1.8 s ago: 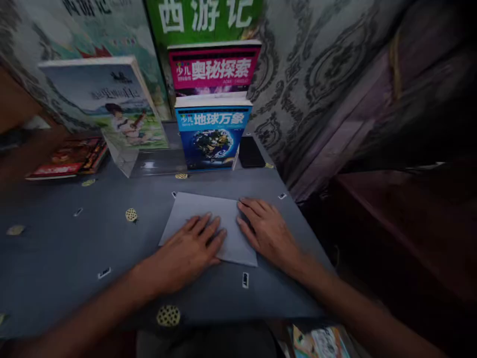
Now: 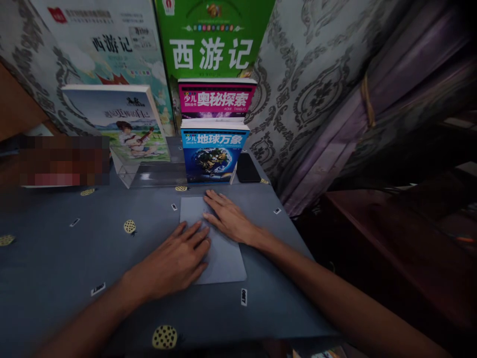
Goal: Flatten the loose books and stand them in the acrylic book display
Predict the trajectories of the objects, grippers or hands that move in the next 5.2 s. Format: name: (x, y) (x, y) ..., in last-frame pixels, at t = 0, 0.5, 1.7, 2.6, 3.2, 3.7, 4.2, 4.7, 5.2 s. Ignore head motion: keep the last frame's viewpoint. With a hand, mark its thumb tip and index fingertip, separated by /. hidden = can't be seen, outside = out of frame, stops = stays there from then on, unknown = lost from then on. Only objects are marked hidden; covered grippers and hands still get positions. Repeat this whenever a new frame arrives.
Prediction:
grey notebook: (212, 240) (210, 238) (208, 239) (208, 238) (220, 221) (199, 224) (199, 229) stops
left hand: (204, 263)/(209, 249) (192, 236)/(200, 223) (188, 237)/(197, 218) (171, 234)/(197, 231) (181, 217)/(189, 213) (185, 219)/(182, 216) (187, 229)/(180, 206) (185, 229)/(179, 205) (183, 228)/(175, 201)
right hand: (202, 214)/(200, 198) (214, 219)/(212, 200) (200, 329)/(179, 296) (217, 228)/(210, 210) (233, 201)/(212, 211) (212, 221)/(212, 212) (222, 215)/(219, 199) (184, 219)/(182, 200) (203, 230)/(202, 208)

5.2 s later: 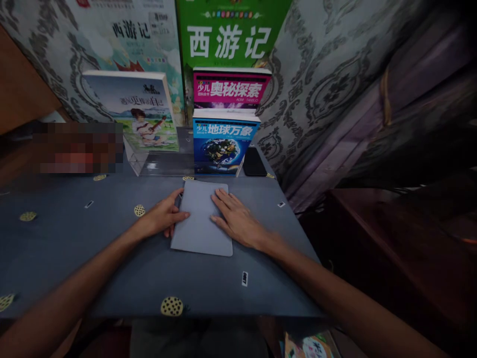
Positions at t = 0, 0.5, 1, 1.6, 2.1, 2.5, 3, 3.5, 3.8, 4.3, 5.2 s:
grey notebook: (203, 218) (203, 218) (205, 218) (197, 204) (176, 184) (151, 168) (119, 146) (91, 95) (101, 86) (120, 91) (121, 86)
left hand: (190, 215)/(183, 190) (184, 206)/(188, 192) (188, 210)/(195, 196) (174, 194)/(181, 189) (156, 177)/(163, 175) (140, 166)/(146, 166) (107, 150)/(114, 154) (74, 96)/(89, 107) (77, 86)/(91, 98) (95, 95)/(102, 100) (95, 89)/(105, 102)
right hand: (209, 218)/(208, 197) (216, 278)/(209, 232) (218, 265)/(210, 229) (226, 214)/(211, 202) (203, 189)/(191, 178) (180, 177)/(172, 166) (155, 153)/(143, 148) (151, 107)/(134, 94) (157, 99)/(141, 86) (154, 103)/(146, 93) (157, 95)/(155, 83)

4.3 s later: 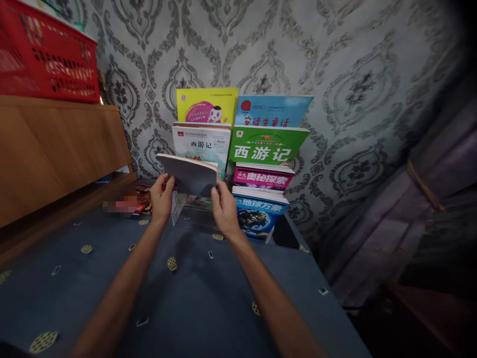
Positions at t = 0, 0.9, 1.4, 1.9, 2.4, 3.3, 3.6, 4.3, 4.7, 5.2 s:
grey notebook: (190, 176) (190, 173) (193, 172) (193, 167) (192, 170) (195, 187) stops
left hand: (175, 177)/(174, 177) (175, 173)/(174, 176) (178, 171)/(178, 175) (178, 166)/(176, 172) (175, 168)/(175, 174) (179, 186)/(178, 185) stops
right hand: (212, 188)/(206, 179) (215, 184)/(212, 172) (213, 187)/(209, 170) (210, 189)/(210, 173) (211, 188)/(211, 173) (209, 192)/(211, 180) (207, 196)/(210, 184) (207, 199)/(211, 185) stops

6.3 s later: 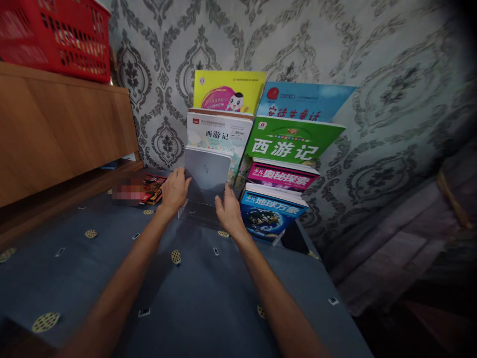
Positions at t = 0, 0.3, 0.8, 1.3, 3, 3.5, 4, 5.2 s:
red book with mask cover: (136, 189) (136, 189) (136, 189) (139, 190) (149, 247) (156, 256) (235, 303) (250, 306)
left hand: (189, 178)/(185, 175) (188, 178)/(185, 173) (188, 182)/(185, 172) (156, 200)/(151, 189) (174, 254)/(164, 254) (150, 231)/(144, 227) (203, 276)/(196, 269) (218, 261)/(217, 257)
right hand: (216, 196)/(222, 181) (215, 197)/(222, 179) (208, 202)/(207, 184) (204, 203)/(200, 189) (182, 235)/(175, 230) (189, 260)/(180, 252) (244, 267)/(236, 261) (260, 289)/(249, 268)

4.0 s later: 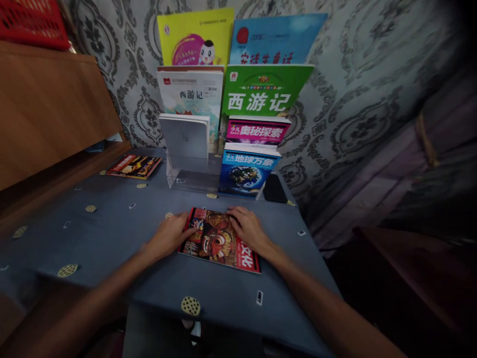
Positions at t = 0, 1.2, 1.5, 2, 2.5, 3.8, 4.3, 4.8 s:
red book with mask cover: (219, 240) (232, 239) (231, 240) (227, 239) (228, 238) (232, 233) (218, 232) (222, 231)
left hand: (194, 227)/(189, 224) (208, 216)/(207, 214) (203, 214)/(202, 214) (202, 215)/(200, 216) (202, 213)/(202, 214) (228, 221)/(232, 216) (204, 213)/(202, 214) (213, 241)/(203, 240)
right hand: (231, 217)/(224, 215) (243, 230)/(234, 218) (242, 230)/(234, 217) (239, 247)/(235, 227) (237, 265)/(235, 237) (259, 269)/(251, 254) (237, 254)/(222, 245) (240, 224)/(227, 220)

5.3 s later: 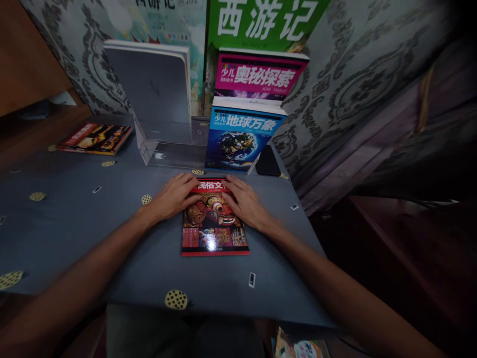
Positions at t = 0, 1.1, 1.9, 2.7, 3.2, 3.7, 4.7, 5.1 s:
red book with mask cover: (213, 217) (214, 216) (212, 216) (214, 218) (190, 218) (182, 206) stops
left hand: (201, 196)/(200, 189) (209, 205)/(213, 203) (208, 206)/(215, 201) (206, 211)/(215, 204) (207, 206)/(202, 205) (218, 214)/(210, 206) (219, 208)/(210, 208) (220, 208)/(209, 208)
right hand: (222, 194)/(219, 183) (191, 265)/(185, 244) (236, 256)/(224, 249) (206, 185)/(198, 181) (225, 192)/(217, 188) (231, 190)/(221, 187) (235, 187)/(225, 185) (237, 186)/(227, 184)

